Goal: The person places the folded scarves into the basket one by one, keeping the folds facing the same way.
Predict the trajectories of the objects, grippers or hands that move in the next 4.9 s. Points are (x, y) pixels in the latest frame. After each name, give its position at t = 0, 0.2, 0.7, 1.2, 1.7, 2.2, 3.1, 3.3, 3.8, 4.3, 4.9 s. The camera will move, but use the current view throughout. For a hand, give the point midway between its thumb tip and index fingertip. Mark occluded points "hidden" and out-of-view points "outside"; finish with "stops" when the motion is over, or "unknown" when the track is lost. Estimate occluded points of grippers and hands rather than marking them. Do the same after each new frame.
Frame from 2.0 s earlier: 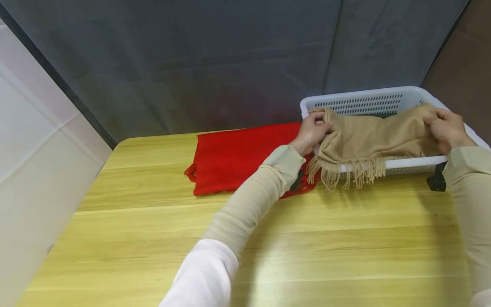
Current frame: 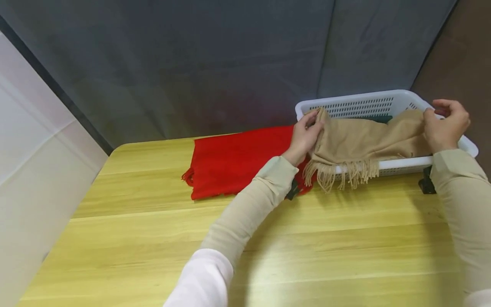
left hand: (308, 117) (308, 119) (299, 129) (280, 145) (260, 160) (242, 170) (210, 166) (203, 165) (192, 169) (187, 174) (191, 172)
right hand: (418, 104) (415, 101) (406, 102) (381, 115) (354, 135) (333, 152) (295, 183) (290, 187) (284, 190) (285, 186) (293, 175)

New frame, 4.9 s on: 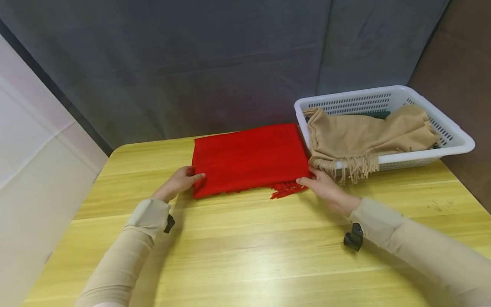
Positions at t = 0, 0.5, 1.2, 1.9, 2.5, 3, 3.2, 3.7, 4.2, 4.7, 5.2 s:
red fringed scarf: (249, 159) (248, 159) (248, 160) (243, 170) (243, 189) (244, 205) (245, 209) (247, 222) stops
left hand: (192, 171) (193, 173) (197, 178) (188, 185) (182, 205) (181, 222) (181, 228) (180, 240) (178, 240) (172, 219) (179, 211)
right hand: (293, 172) (293, 170) (288, 171) (286, 188) (295, 216) (302, 232) (305, 240) (308, 255) (309, 257) (311, 215) (306, 201)

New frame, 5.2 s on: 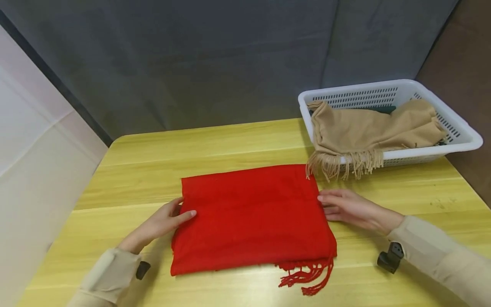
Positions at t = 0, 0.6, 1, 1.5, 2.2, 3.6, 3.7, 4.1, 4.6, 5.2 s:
red fringed scarf: (251, 218) (251, 219) (251, 219) (253, 226) (255, 226) (249, 227) (248, 228) (254, 223) (264, 211) (285, 196)
left hand: (180, 203) (186, 204) (191, 203) (190, 201) (186, 200) (171, 206) (170, 209) (167, 213) (171, 208) (189, 187)
right hand: (308, 197) (294, 198) (290, 198) (292, 201) (296, 197) (303, 201) (305, 203) (317, 197) (333, 189) (359, 175)

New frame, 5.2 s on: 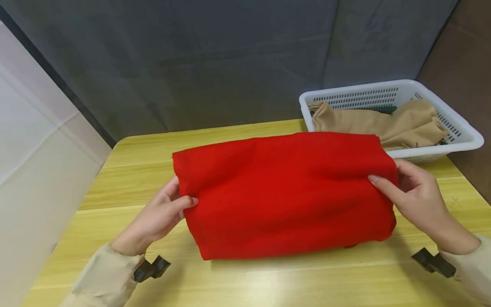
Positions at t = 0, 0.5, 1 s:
red fringed scarf: (287, 195) (305, 183) (315, 174)
left hand: (191, 187) (208, 172) (219, 160)
right hand: (360, 175) (378, 160) (385, 148)

